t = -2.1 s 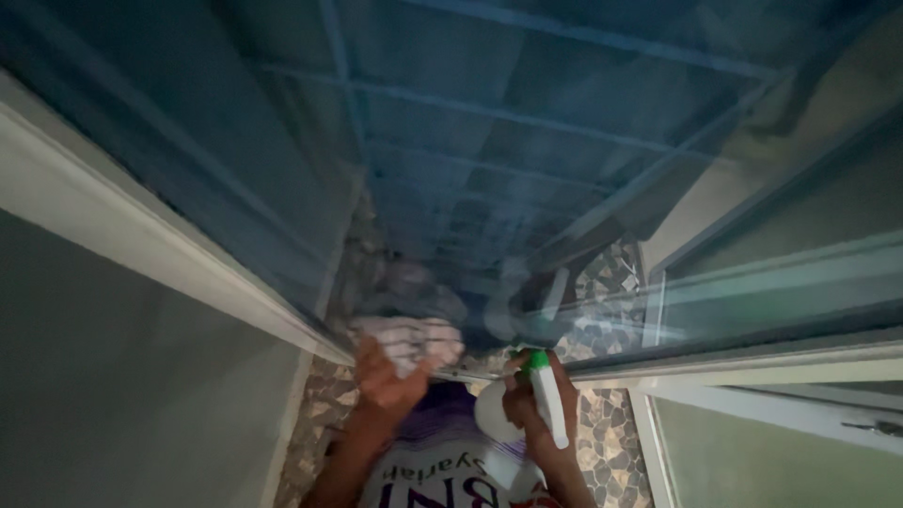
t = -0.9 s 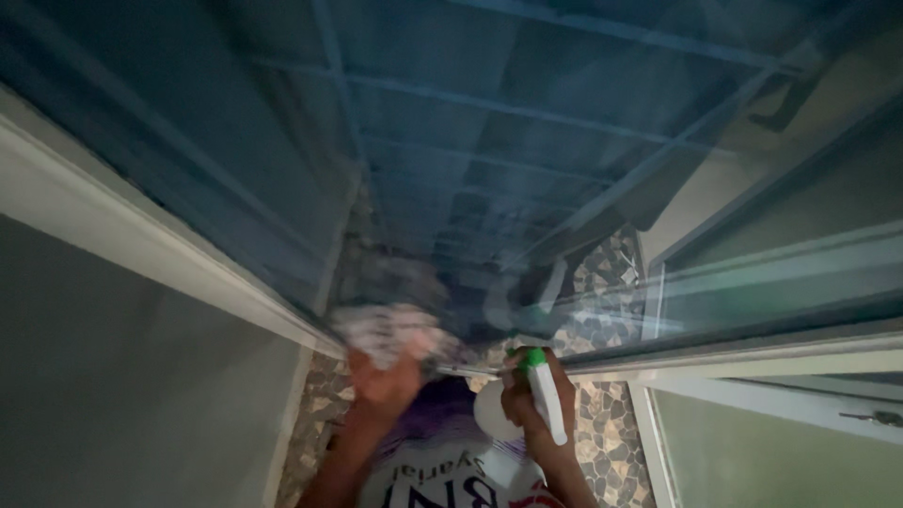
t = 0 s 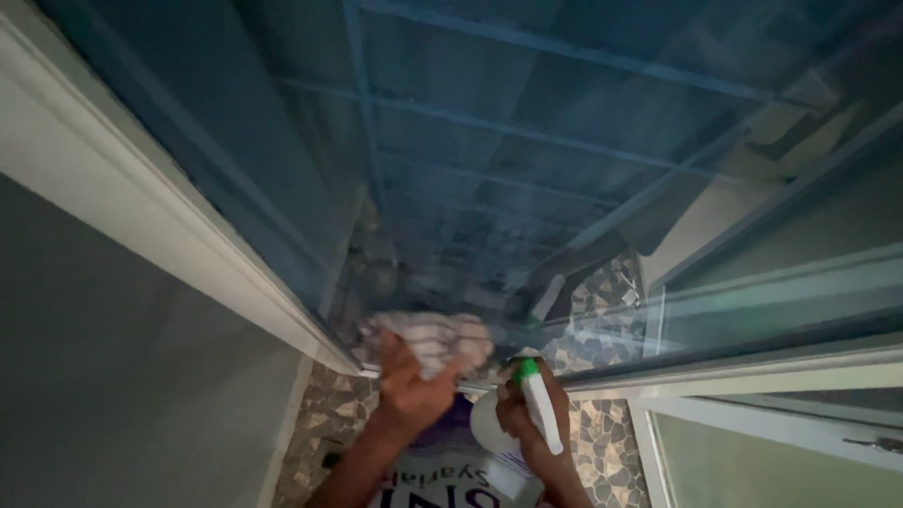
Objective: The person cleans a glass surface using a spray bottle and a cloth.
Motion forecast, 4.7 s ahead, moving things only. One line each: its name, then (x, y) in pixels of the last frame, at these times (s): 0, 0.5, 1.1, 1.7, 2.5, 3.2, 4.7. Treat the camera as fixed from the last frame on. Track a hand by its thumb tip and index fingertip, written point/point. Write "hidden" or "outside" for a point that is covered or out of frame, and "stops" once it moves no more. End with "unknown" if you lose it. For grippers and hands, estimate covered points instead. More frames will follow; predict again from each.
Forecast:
white checkered cloth: (427, 343) (410, 330) (429, 331) (435, 347) (372, 334) (386, 332) (379, 317)
left hand: (453, 357)/(455, 365) (430, 346)/(437, 343) (444, 350)/(454, 346) (453, 360)/(445, 366) (394, 353)/(392, 339) (411, 355)/(418, 346) (396, 336)/(411, 321)

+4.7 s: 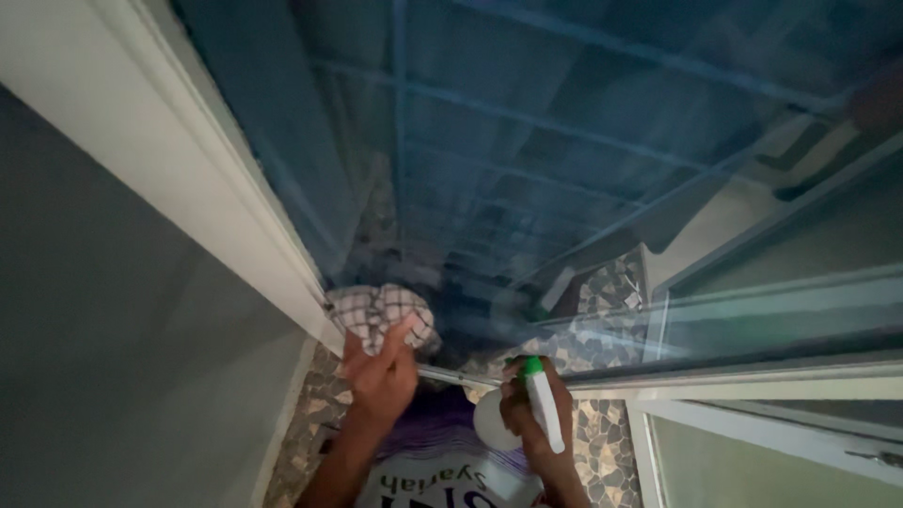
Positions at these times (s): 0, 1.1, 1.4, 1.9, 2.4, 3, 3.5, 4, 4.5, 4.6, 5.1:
white checkered cloth: (381, 316) (383, 317) (442, 344) (348, 348) (373, 354) (405, 335) (381, 300) (328, 304) (357, 340) (370, 341) (355, 327)
white spray bottle with green nozzle: (522, 411) (519, 412) (515, 412) (487, 401) (494, 404) (509, 401) (514, 403) (514, 405) (505, 409) stops
left hand: (398, 336)/(414, 322) (404, 337)/(415, 323) (446, 361)/(463, 355) (359, 376)/(364, 356) (392, 375)/(395, 385) (428, 374)/(436, 345) (389, 322)/(409, 305) (336, 315)/(335, 310) (392, 347)/(331, 333) (429, 363)/(346, 345) (383, 341)/(349, 334)
right hand: (514, 404)/(511, 372) (508, 403)/(505, 375) (499, 395)/(499, 373) (469, 395)/(460, 381) (474, 390)/(470, 377) (487, 380)/(486, 372) (491, 382)/(492, 375) (494, 391)/(492, 373) (481, 393)/(481, 377) stops

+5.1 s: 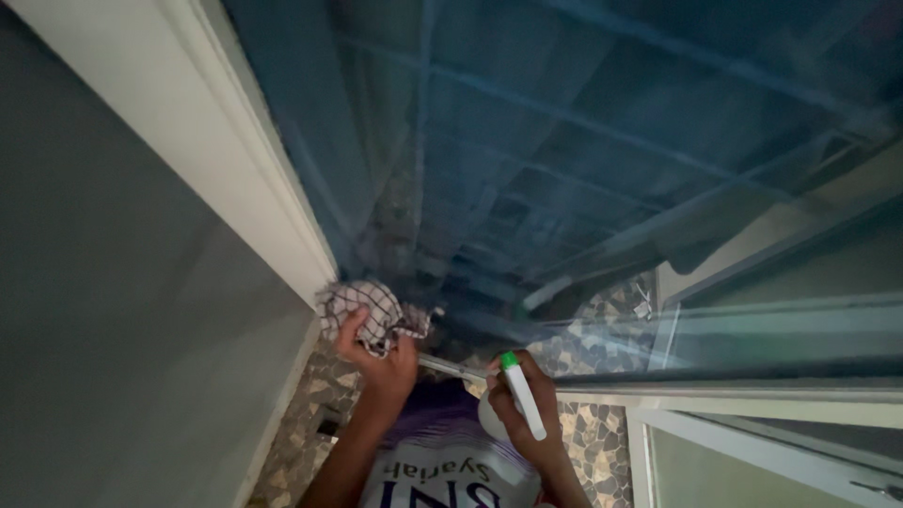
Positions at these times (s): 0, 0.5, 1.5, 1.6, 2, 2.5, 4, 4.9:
white checkered cloth: (367, 313) (387, 337) (445, 343) (429, 342) (431, 326) (393, 318) (362, 324) (417, 350)
white spray bottle with green nozzle: (512, 404) (512, 406) (523, 418) (526, 417) (525, 417) (522, 409) stops
left hand: (393, 329)/(360, 320) (425, 349)/(407, 338) (458, 371)/(470, 355) (446, 366)/(443, 351) (467, 360)/(471, 335) (430, 345)/(423, 326) (386, 337)/(359, 325) (432, 376)/(442, 358)
right hand: (492, 386)/(494, 372) (492, 389)/(491, 370) (507, 408)/(502, 385) (509, 405)/(505, 386) (504, 401)/(502, 385) (499, 397)/(498, 378) (503, 395)/(501, 379) (505, 390)/(504, 378)

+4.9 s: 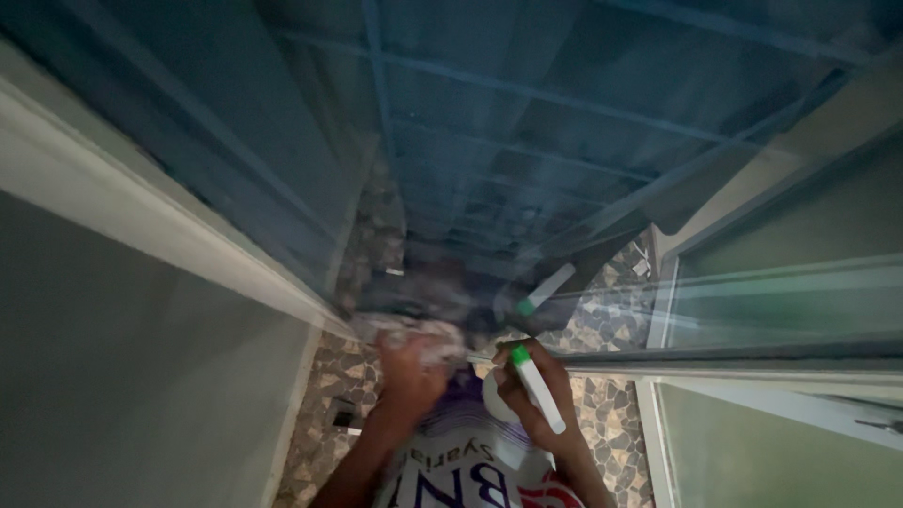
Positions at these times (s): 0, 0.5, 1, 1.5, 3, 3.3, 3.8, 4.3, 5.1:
white checkered cloth: (413, 337) (420, 337) (425, 332) (438, 333) (386, 303) (434, 323) (449, 324) (447, 323) (377, 305)
white spray bottle with green nozzle: (522, 392) (524, 393) (526, 398) (526, 405) (539, 406) (538, 405) (538, 403) (537, 404) (548, 402)
left hand: (432, 361)/(440, 342) (447, 358)/(448, 343) (466, 356)/(476, 341) (470, 355)/(482, 345) (432, 338)/(433, 313) (456, 355)/(481, 333) (473, 355)/(502, 335) (458, 352)/(492, 337) (418, 336)/(419, 312)
right hand: (501, 377)/(499, 365) (506, 382)/(504, 365) (510, 387)/(507, 366) (510, 392)/(516, 378) (523, 388)/(522, 371) (524, 388)/(526, 368) (525, 389)/(530, 372) (527, 395)/(525, 369) (536, 388)/(536, 365)

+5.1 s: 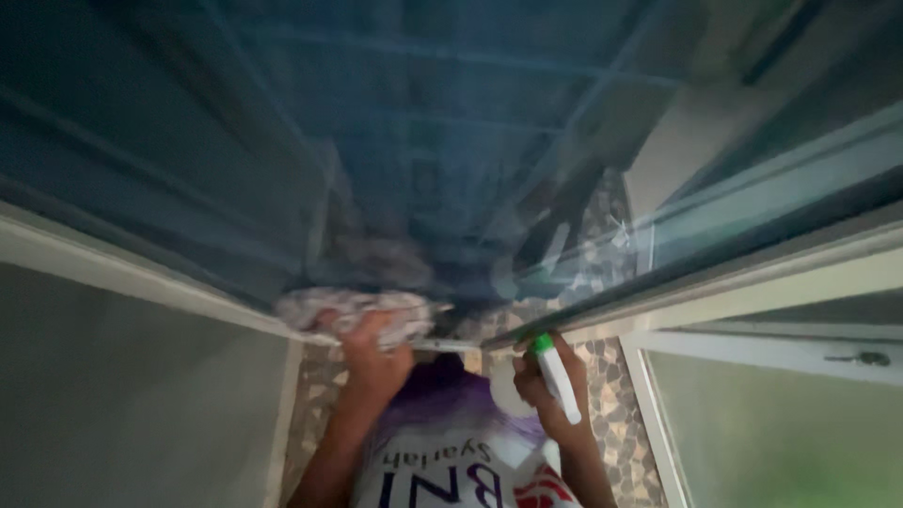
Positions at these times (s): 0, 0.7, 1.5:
white checkered cloth: (358, 313) (354, 305) (339, 310)
white spray bottle with green nozzle: (538, 382) (514, 381) (502, 377)
left hand: (405, 339)/(401, 314) (404, 330)/(398, 301) (384, 330)/(375, 310)
right hand: (524, 371)/(521, 349) (506, 374)/(496, 348) (494, 368)/(485, 345)

